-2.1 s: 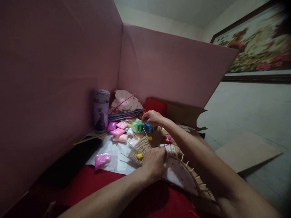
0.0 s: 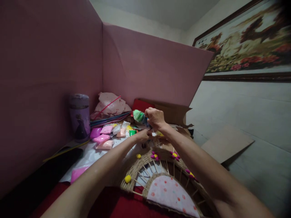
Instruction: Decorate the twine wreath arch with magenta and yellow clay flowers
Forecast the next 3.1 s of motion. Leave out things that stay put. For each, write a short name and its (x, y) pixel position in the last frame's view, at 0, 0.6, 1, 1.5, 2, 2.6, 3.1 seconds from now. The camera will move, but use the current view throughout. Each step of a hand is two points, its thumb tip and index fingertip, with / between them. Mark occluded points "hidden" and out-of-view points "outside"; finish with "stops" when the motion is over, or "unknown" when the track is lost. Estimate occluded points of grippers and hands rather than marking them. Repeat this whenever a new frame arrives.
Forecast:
twine wreath arch with clay flowers: (166, 177) (166, 177) (166, 177) (166, 177) (166, 177) (169, 193) (165, 187)
clear bag of green and blue clay packets: (141, 118) (138, 123) (133, 129) (132, 133) (126, 139) (132, 138) (132, 138)
left hand: (152, 138)/(152, 139) (133, 141)/(130, 144) (127, 137)/(127, 138) (127, 128)/(125, 130) (126, 118)/(126, 122) (129, 155)/(129, 160) unknown
right hand: (147, 115)/(146, 115) (144, 120)/(143, 120) (141, 124)/(139, 125) (139, 130)/(137, 131) (132, 134)/(129, 134) (157, 147)/(155, 150) (158, 141)/(156, 142)

